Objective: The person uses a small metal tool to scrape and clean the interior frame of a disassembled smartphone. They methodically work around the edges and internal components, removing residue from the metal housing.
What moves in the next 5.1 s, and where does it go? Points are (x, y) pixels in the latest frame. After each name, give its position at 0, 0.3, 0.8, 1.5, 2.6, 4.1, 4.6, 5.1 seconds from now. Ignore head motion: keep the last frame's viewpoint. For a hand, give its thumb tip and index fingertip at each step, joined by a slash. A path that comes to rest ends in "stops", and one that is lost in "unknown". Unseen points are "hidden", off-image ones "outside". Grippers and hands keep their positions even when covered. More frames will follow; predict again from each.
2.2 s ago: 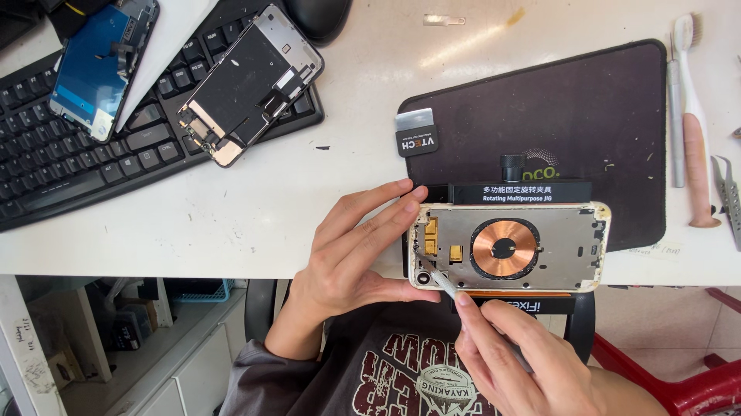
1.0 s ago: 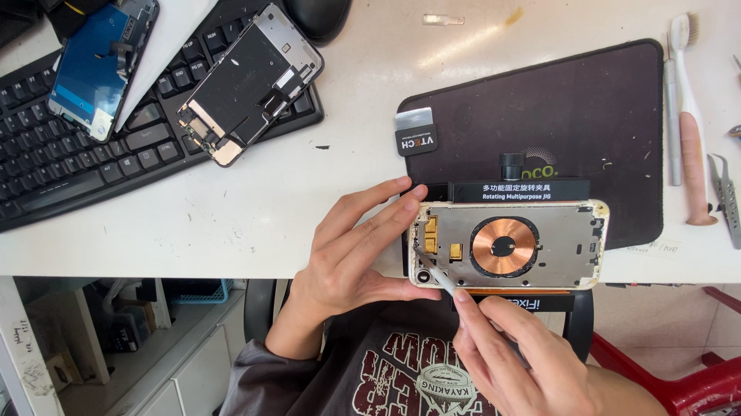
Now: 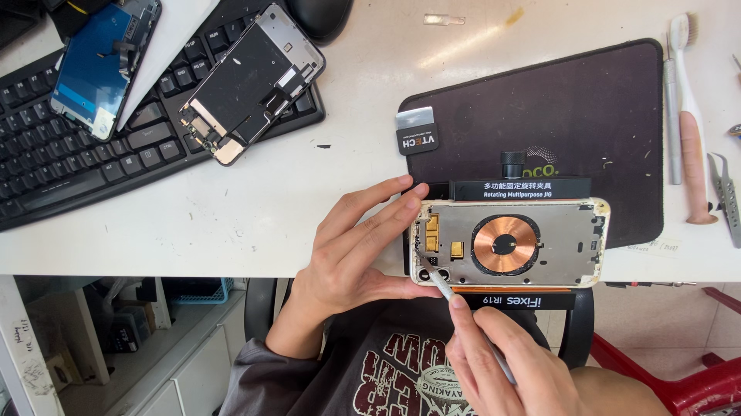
silver craft knife: (471, 320) (464, 316) (455, 320) (439, 297) (444, 302) (485, 318) (536, 307) (630, 281)
left hand: (439, 297)/(417, 203) (436, 295)/(416, 198) (436, 295)/(415, 199) (434, 293)/(411, 200) (435, 293)/(409, 201) (434, 289)/(415, 226) (425, 308)/(400, 257) (439, 303)/(417, 194)
right hand: (461, 337)/(458, 303) (452, 337)/(455, 300) (443, 341)/(449, 303) (433, 323)/(440, 284) (433, 335)/(443, 292) (481, 328)/(482, 302) (543, 301)/(536, 276) (605, 288)/(569, 277)

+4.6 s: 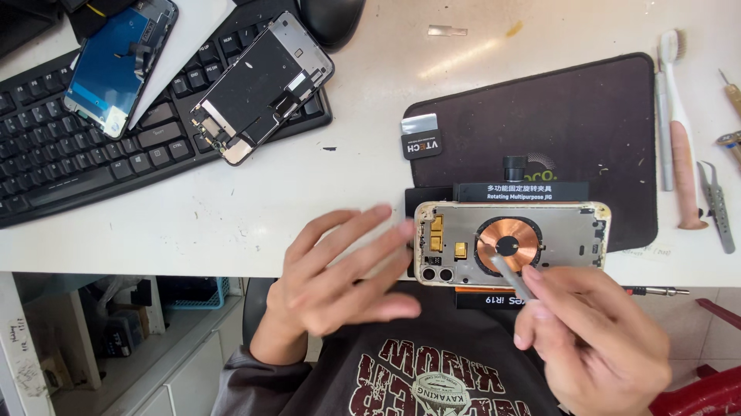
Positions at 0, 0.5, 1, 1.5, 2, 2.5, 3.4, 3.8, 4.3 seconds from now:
silver craft knife: (535, 305) (626, 274) (488, 131) (462, 124) (463, 129) (451, 139) (440, 137) (440, 142) (430, 149)
left hand: (428, 306)/(406, 255) (442, 301)/(423, 194) (441, 298)/(414, 188) (441, 296)/(415, 191) (438, 296)/(416, 194) stops
right hand: (541, 299)/(535, 274) (603, 283)/(569, 271) (455, 181)/(478, 49) (436, 179)/(463, 43) (433, 178)/(478, 49) (420, 182)/(461, 55) (418, 184)/(441, 58) (417, 188)/(441, 60) (412, 198)/(429, 70)

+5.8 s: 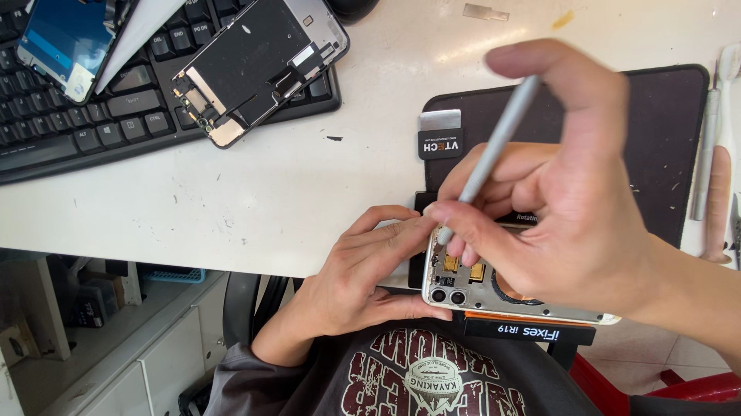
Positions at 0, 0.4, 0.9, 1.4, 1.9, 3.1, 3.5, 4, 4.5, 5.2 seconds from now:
silver craft knife: (486, 162) (488, 168) (482, 175) (460, 186) (460, 186) (586, 152) (631, 197) (641, 225) (632, 217) (586, 177)
left hand: (442, 327)/(434, 215) (440, 324)/(432, 219) (440, 323)/(431, 219) (439, 324)/(434, 220) (439, 324)/(432, 219) (432, 337)/(421, 242) (444, 336)/(438, 241) (449, 369)/(432, 227) (437, 334)/(433, 236) (459, 338)/(428, 231)
right hand: (447, 208)/(500, 68) (450, 208)/(515, 76) (446, 213)/(501, 96) (434, 223)/(469, 110) (429, 225)/(468, 111) (522, 189)/(582, 93) (553, 211)/(555, 197) (589, 229)/(583, 212) (584, 226)/(573, 213) (521, 205)/(580, 133)

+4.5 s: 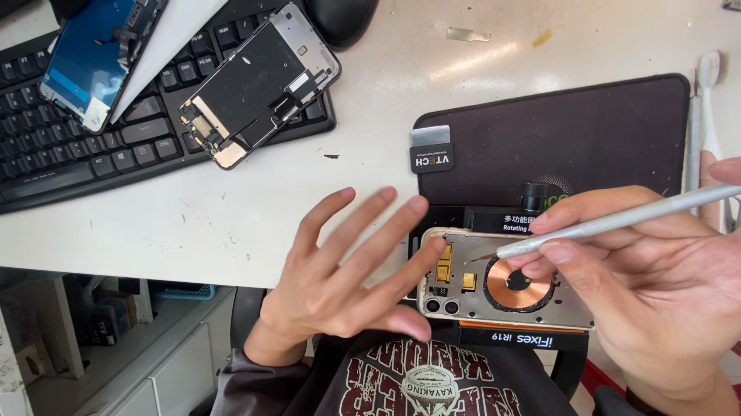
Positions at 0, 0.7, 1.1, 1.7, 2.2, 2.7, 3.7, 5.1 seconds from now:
silver craft knife: (611, 223) (565, 186) (553, 182) (561, 182) (563, 196) (552, 171) (543, 163) (541, 148)
left hand: (429, 341)/(424, 245) (451, 344)/(418, 241) (449, 341)/(427, 248) (446, 338)/(412, 252) (446, 330)/(412, 247) (447, 332)/(421, 251) (442, 329)/(417, 250) (446, 326)/(409, 243)
right hand: (566, 233)/(556, 220) (507, 213)/(555, 145) (505, 199)/(550, 136) (511, 203)/(520, 177) (495, 221)/(505, 190) (508, 182)/(595, 89) (511, 172)/(597, 72) (516, 176)/(519, 138)

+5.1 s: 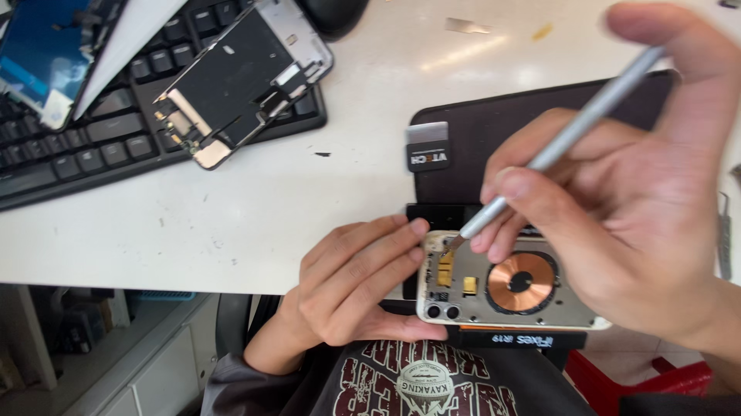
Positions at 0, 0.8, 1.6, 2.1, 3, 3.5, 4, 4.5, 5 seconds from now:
silver craft knife: (556, 149) outside (730, 273) (680, 275) (637, 293) (621, 297) (615, 293) (628, 292) (624, 279)
left hand: (452, 332)/(413, 248) (496, 377)/(478, 255) (518, 407)/(479, 233) (505, 368)/(479, 225) (491, 343)/(461, 215) (488, 343)/(456, 217) (487, 340)/(459, 210) (488, 340)/(461, 209) (487, 341)/(466, 212)
right hand: (527, 179)/(532, 138) (731, 287)/outside (674, 258)/outside (640, 248)/(681, 234) (592, 291)/(604, 269) (596, 288)/(589, 274) (592, 299)/(601, 272) (583, 295)/(601, 261) (603, 264)/(701, 269)

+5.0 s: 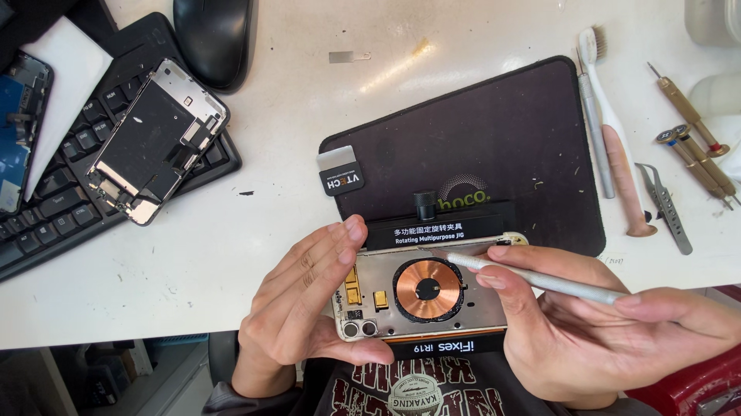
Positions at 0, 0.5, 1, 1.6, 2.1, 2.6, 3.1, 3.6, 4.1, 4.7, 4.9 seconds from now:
silver craft knife: (533, 277) (529, 280) (562, 295) (548, 286) (545, 289) (539, 288) (545, 290) (532, 293) (536, 300) (543, 293) (547, 287)
left hand: (398, 359)/(350, 237) (401, 364)/(349, 239) (399, 365)/(351, 240) (399, 365)/(350, 240) (399, 362)/(380, 251) (394, 346)/(376, 244) (402, 366)/(359, 240) (401, 374)/(349, 245) stops
right hand: (510, 264)/(605, 256) (507, 257)/(602, 258) (508, 274)/(534, 257) (501, 264)/(546, 249) (498, 267)/(552, 260) (502, 260)/(595, 284) (510, 259)/(619, 260) (491, 272)/(554, 271) (502, 267)/(611, 281) (515, 262)/(624, 290) (522, 260)/(635, 273)

